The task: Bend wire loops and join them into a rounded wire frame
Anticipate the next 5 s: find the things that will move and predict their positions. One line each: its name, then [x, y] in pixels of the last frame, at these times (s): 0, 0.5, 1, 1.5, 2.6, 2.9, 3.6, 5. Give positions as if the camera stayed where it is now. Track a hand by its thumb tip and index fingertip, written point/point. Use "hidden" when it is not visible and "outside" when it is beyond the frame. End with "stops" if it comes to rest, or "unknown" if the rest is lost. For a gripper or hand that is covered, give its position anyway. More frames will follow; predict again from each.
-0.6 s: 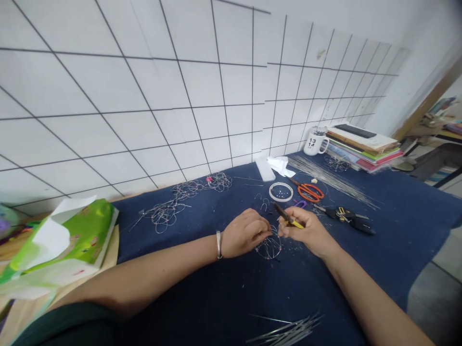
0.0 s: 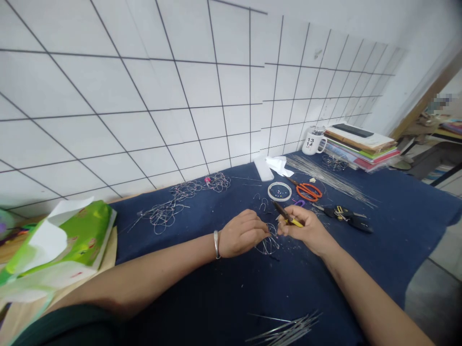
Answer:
yellow-handled pliers: [288, 216] [289, 216] [285, 221] [284, 222] [279, 221] [276, 223] [277, 223] [272, 228]
rounded wire frame: [267, 240] [270, 243] [271, 243] [269, 244] [259, 252] [258, 252] stops
left hand: [264, 238]/[268, 237] [264, 253]/[267, 252] [263, 246]/[269, 248] [264, 244]/[271, 244] [259, 239]/[264, 239] [258, 240]/[264, 240] [257, 240]/[263, 243] [260, 241]/[262, 241]
right hand: [284, 230]/[282, 221] [284, 229]/[284, 220] [282, 232]/[281, 225] [280, 232]/[279, 225] [274, 230]/[274, 224] [272, 231]/[272, 225] [273, 231]/[272, 225] [272, 235]/[269, 229]

